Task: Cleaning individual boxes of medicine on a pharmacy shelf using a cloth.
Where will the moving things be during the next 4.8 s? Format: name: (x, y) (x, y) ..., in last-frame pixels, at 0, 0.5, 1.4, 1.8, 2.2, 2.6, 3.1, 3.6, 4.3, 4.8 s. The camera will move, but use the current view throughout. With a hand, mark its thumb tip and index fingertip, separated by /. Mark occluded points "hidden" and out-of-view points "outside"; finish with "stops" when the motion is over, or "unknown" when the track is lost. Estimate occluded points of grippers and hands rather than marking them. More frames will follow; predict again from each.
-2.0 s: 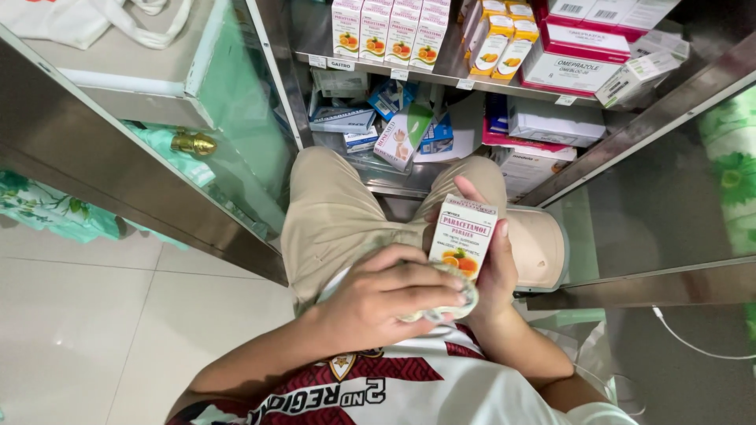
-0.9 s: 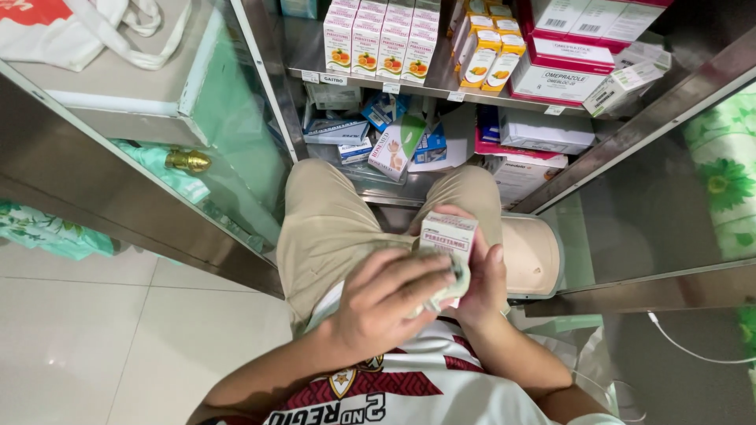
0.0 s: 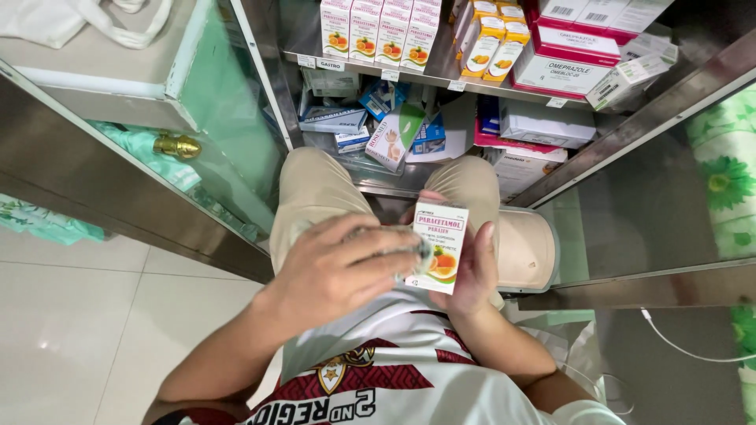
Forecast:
left hand: (409, 270)/(422, 259) (428, 283)/(440, 274) (427, 237)/(433, 224) (417, 255)/(424, 248) (457, 275)/(470, 264) (434, 217)/(448, 202) (399, 231)/(402, 215) (414, 244)/(427, 231) (440, 279)/(454, 269) (437, 266)/(441, 256)
right hand: (490, 228)/(422, 194) (514, 217)/(447, 184) (457, 215)/(410, 190) (474, 207)/(421, 177) (485, 209)/(436, 175) (474, 207)/(429, 192) (458, 223)/(440, 174) (415, 229)/(423, 205) (412, 236)/(435, 205) (404, 231)/(423, 203)

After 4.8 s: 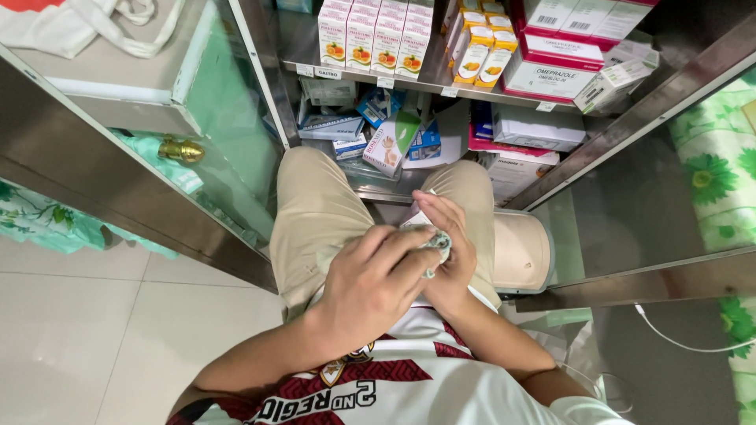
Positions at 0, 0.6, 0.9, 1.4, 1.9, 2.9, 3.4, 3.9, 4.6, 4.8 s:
left hand: (433, 263)/(436, 253) (428, 265)/(434, 247) (429, 255)/(437, 248) (425, 254)/(433, 251) (429, 267)/(438, 258) (435, 249)/(454, 232) (437, 279)/(445, 268) (454, 277)/(465, 261) (442, 272)/(456, 262) (437, 229)/(453, 219)
right hand: (401, 231)/(419, 204) (412, 235)/(419, 206) (400, 236)/(416, 205) (394, 238)/(409, 206) (400, 239)/(411, 208) (450, 223)/(437, 193) (464, 220)/(449, 195) (475, 215)/(457, 189) (466, 219)/(452, 196) (447, 227)/(436, 211)

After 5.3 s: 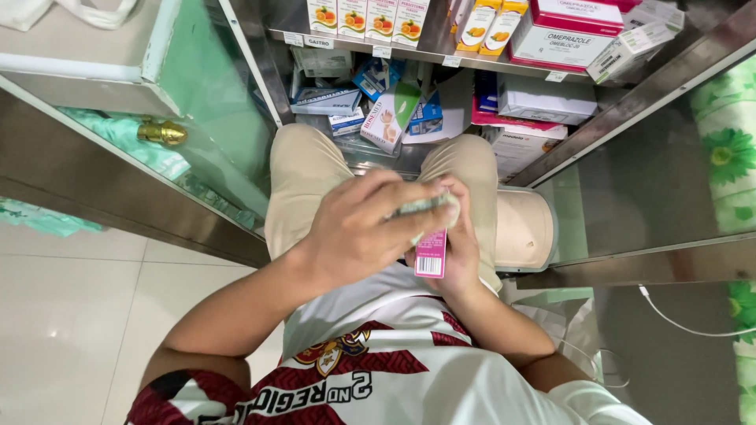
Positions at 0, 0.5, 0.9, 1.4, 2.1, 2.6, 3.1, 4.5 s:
left hand: (433, 230)/(447, 219) (435, 246)/(448, 239) (444, 274)/(465, 269) (441, 249)/(461, 247) (440, 266)/(455, 253) (438, 256)/(455, 246) (410, 234)/(419, 226) (393, 44)/(393, 7)
right hand: (456, 211)/(444, 189) (477, 208)/(458, 186) (490, 205)/(472, 180) (478, 215)/(462, 182) (469, 198)/(421, 166) (486, 189)/(439, 176) (449, 216)/(416, 219) (411, 38)/(432, 7)

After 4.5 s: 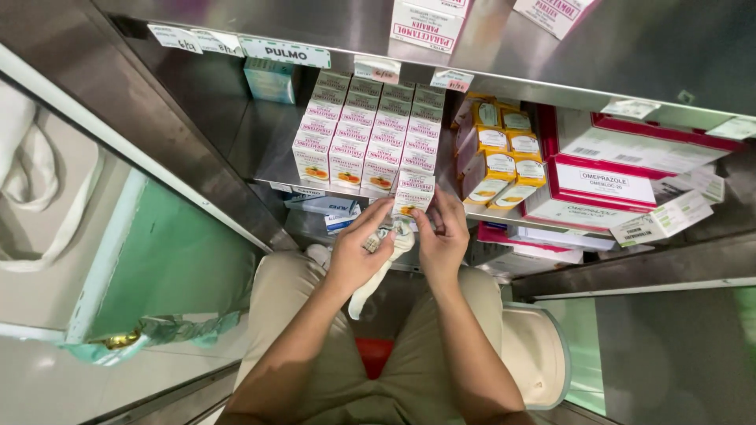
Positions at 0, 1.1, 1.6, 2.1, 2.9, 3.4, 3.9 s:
left hand: (392, 234)/(394, 202) (388, 226)/(395, 208) (381, 233)/(389, 218) (375, 233)/(365, 204) outside outside outside
right hand: (415, 211)/(440, 186) (405, 199)/(433, 180) (408, 189)/(436, 171) (437, 190)/(481, 170) outside outside outside

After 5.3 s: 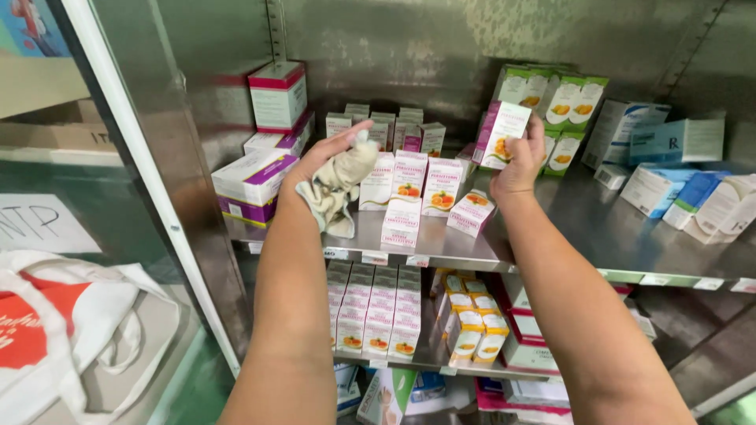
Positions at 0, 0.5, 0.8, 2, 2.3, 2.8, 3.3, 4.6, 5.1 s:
pink and white paracetamol box: (501, 136) (531, 158) (528, 269) outside outside outside outside outside outside
left hand: (357, 139)/(373, 125) (332, 115)/(328, 93) (302, 227)/(310, 199) outside outside outside outside outside outside
right hand: (506, 142)/(525, 104) (530, 160)/(548, 139) (532, 272)/(535, 237) outside outside outside outside outside outside

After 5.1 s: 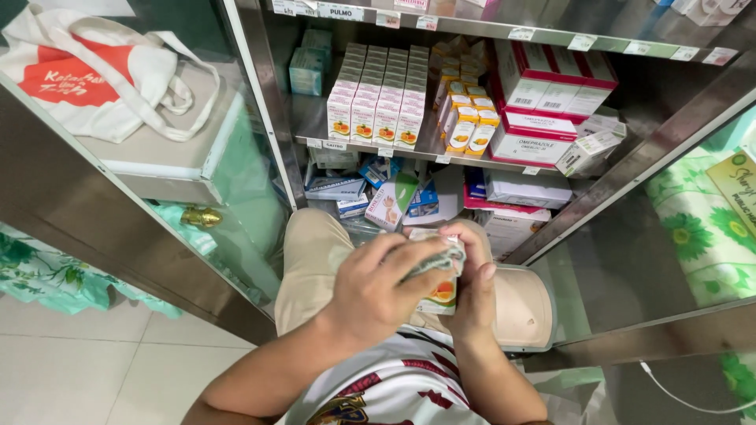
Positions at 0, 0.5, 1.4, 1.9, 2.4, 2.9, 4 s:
pink and white paracetamol box: (436, 274) (431, 269) (449, 255) (443, 260) (425, 277) (448, 256) (431, 275)
left hand: (439, 272)/(447, 272) (411, 250)/(427, 244) (436, 302)/(446, 298) (443, 288)/(456, 286) (421, 269)/(434, 265) (421, 311)/(436, 314) (428, 260)/(444, 251)
right hand: (497, 268)/(448, 229) (493, 268)/(453, 229) (516, 263)/(466, 222) (508, 271)/(456, 229) (483, 273)/(438, 238) (471, 254)/(455, 230) (456, 255)/(445, 225)

